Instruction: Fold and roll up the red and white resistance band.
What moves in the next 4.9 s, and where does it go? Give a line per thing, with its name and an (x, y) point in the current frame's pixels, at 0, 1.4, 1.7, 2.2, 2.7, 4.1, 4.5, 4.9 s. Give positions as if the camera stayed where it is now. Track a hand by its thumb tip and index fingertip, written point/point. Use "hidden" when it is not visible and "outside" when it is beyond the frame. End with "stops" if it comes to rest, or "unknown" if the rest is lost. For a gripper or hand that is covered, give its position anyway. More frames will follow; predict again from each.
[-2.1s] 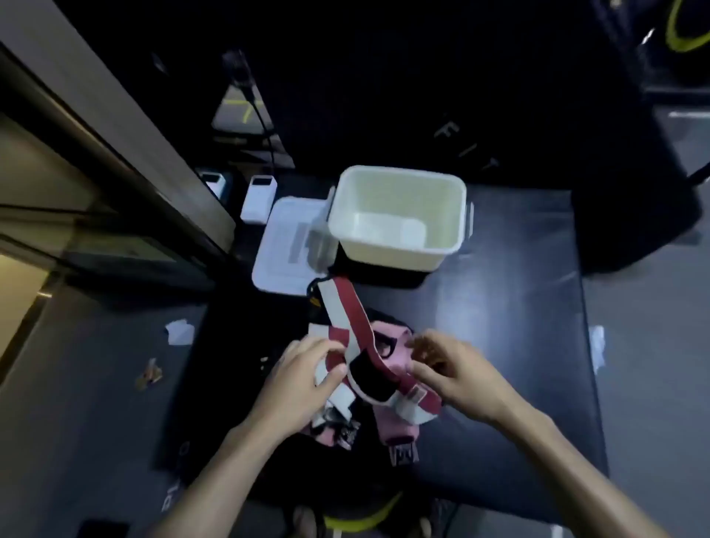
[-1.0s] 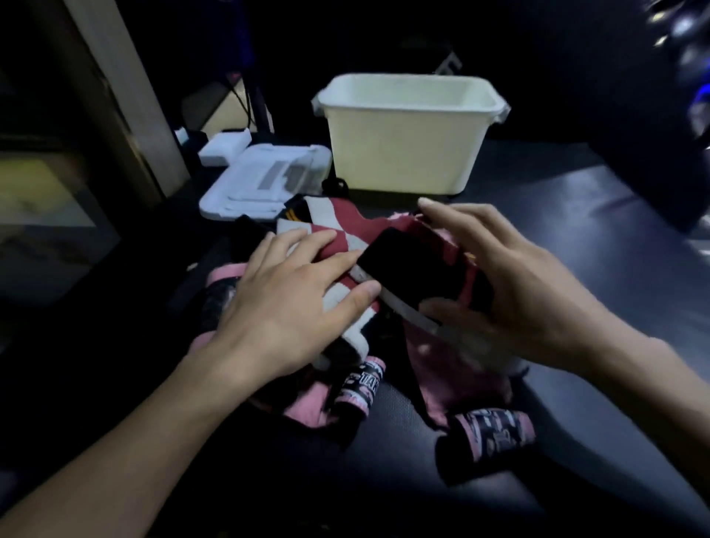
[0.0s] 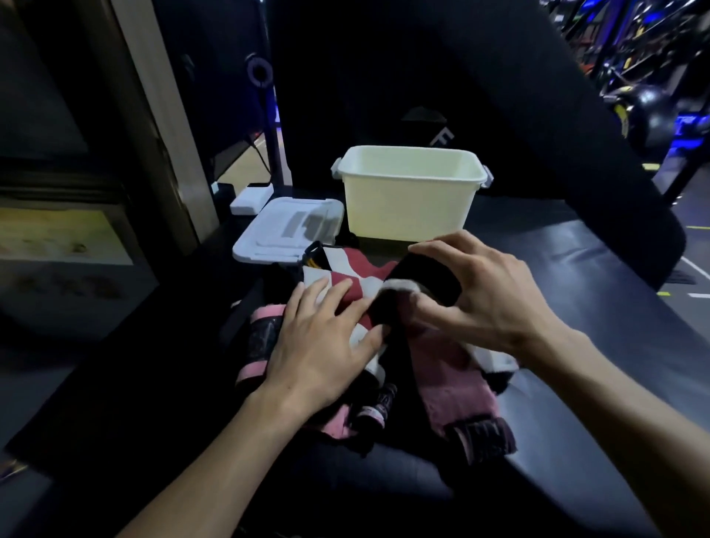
red and white resistance band: (416, 280) outside outside (621, 436) (619, 444) (627, 332) (624, 310) (618, 329)
left hand: (381, 324)/(371, 293) (417, 371)/(426, 327) (562, 392)/(562, 371) (605, 451)/(618, 427) (586, 436)/(598, 412) (618, 435)/(668, 400) (641, 446)/(667, 404) (637, 415)/(677, 389)
right hand: (409, 292)/(408, 246) outside outside/(709, 337) (668, 381)/(631, 373) (476, 356)/(440, 345) (574, 310)/(563, 305) (557, 329)/(558, 302) (542, 307)/(540, 275)

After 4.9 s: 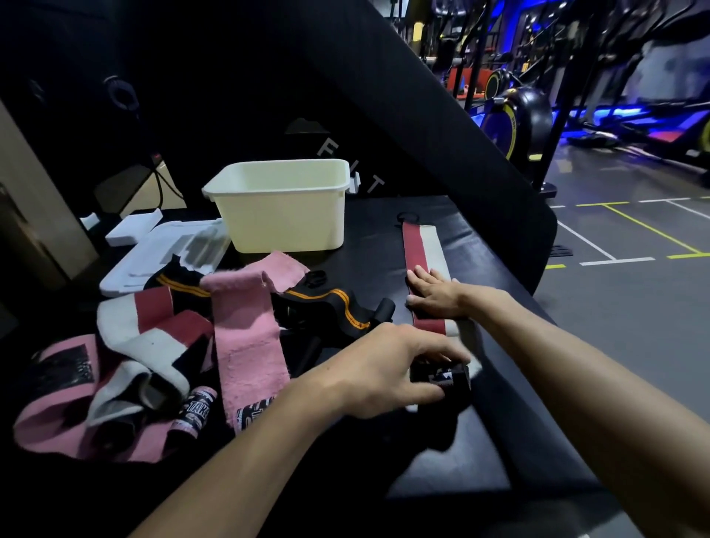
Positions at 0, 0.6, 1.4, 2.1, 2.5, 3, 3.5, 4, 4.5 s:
red and white resistance band: (435, 311) (443, 325) (439, 372) stops
red and white resistance band: (148, 349) (148, 349) (148, 349) (145, 346) (165, 319) (308, 238) (362, 368) (398, 336) (415, 286)
left hand: (441, 386)/(469, 357) (433, 420)/(452, 402) (233, 390)/(240, 370) (110, 301)/(121, 294) (140, 235)/(148, 222) (226, 292)/(222, 239) (284, 204)/(274, 152) (335, 215)/(320, 204) (383, 320)/(396, 314)
right hand: (407, 298)/(409, 268) (448, 380)/(470, 414) (375, 391)/(377, 383) (202, 436)/(191, 389) (116, 289)/(188, 229) (303, 216)/(261, 207) (374, 305)/(309, 223) (412, 232)/(390, 145) (464, 183)/(462, 127)

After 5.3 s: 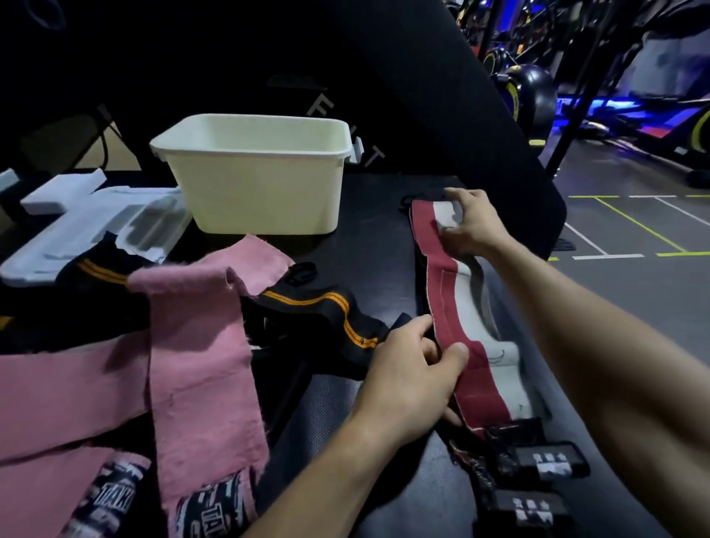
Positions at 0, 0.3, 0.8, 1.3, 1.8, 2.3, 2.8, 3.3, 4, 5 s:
red and white resistance band: (464, 316) (470, 319) (472, 330) (490, 361) (525, 424) (511, 427) (509, 436) (516, 439) (506, 423) (535, 439)
left hand: (459, 346)/(462, 344) (460, 353)/(448, 316) (468, 362)/(462, 340) (486, 396)/(460, 351) outside outside outside outside outside (460, 350)/(452, 349)
right hand: (439, 229)/(448, 196) (412, 247)/(420, 227) (433, 285)/(429, 263) (532, 454)/(525, 431) (587, 520)/(579, 505) (569, 514)/(568, 517) outside outside outside outside

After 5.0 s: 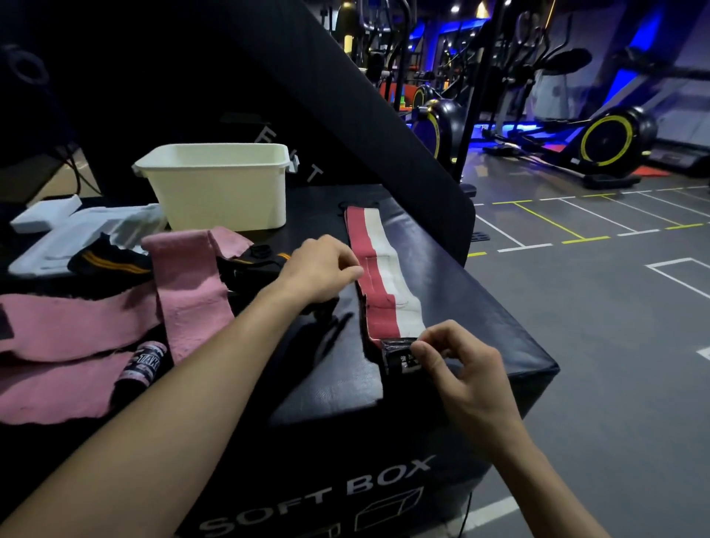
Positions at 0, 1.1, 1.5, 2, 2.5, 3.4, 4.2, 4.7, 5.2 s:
red and white resistance band: (385, 283) (394, 281) (385, 282) (374, 288) (376, 287) (375, 286) (375, 281) stops
left hand: (362, 269)/(359, 272) (393, 249)/(383, 248) (395, 373)/(390, 363) (378, 378)/(373, 377) (386, 376)/(372, 380) (392, 370)/(382, 369) (394, 370)/(378, 355) (392, 357)/(378, 349) (393, 339)/(378, 338)
right hand: (413, 345)/(418, 352) (410, 342)/(420, 353) (413, 346)/(426, 363) (400, 381)/(409, 381) (393, 379)/(421, 391) (398, 388)/(405, 382) (394, 350)/(413, 374) (388, 351)/(397, 356) (393, 355)/(396, 338)

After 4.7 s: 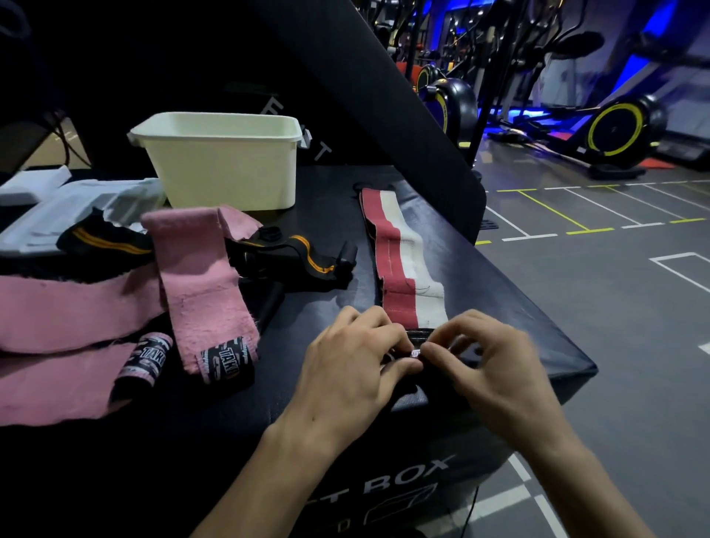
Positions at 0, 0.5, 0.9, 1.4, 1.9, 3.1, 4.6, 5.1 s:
red and white resistance band: (404, 268) (404, 267) (404, 269) (402, 265) (402, 261) (408, 266) (418, 288) (411, 284)
left hand: (427, 356)/(410, 347) (430, 337)/(408, 334) (421, 339)/(409, 330) (420, 325)/(413, 312) (428, 323)/(415, 309) (428, 315)/(413, 318) (410, 229)/(397, 235) (390, 247)/(394, 238)
right hand: (421, 350)/(432, 355) (427, 354)/(427, 334) (434, 343)/(433, 336) (423, 318)/(424, 337) (426, 315)/(425, 312) (421, 344)/(416, 314) (431, 350)/(426, 318) (433, 336)/(425, 316)

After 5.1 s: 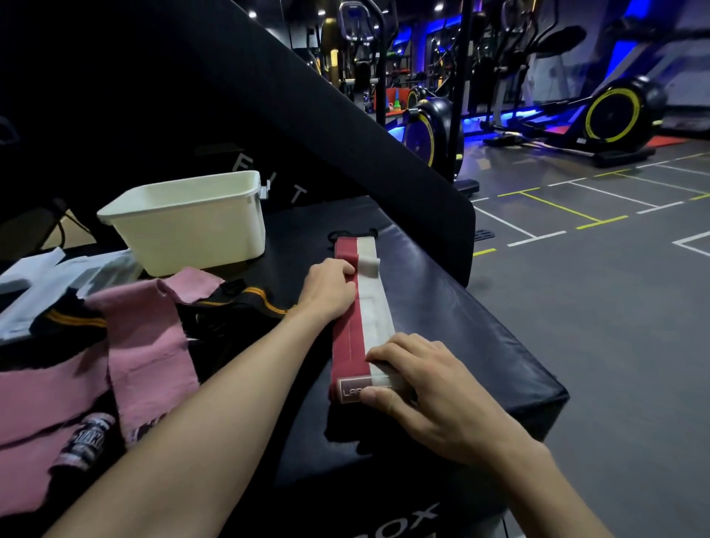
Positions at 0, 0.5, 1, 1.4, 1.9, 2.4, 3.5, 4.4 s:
left hand: (348, 285)/(354, 275) (351, 291)/(357, 250) (357, 278)/(362, 250) (385, 303)/(396, 301) (392, 301)/(391, 298) (385, 301)/(395, 296) (375, 279)/(370, 266) (375, 282)/(369, 278)
right hand: (359, 386)/(364, 361) (358, 383)/(362, 361) (355, 369)/(359, 359) (356, 367)/(359, 359) (357, 370)/(354, 352) (356, 377)/(352, 359) (362, 371)/(356, 366) (355, 341)/(361, 353)

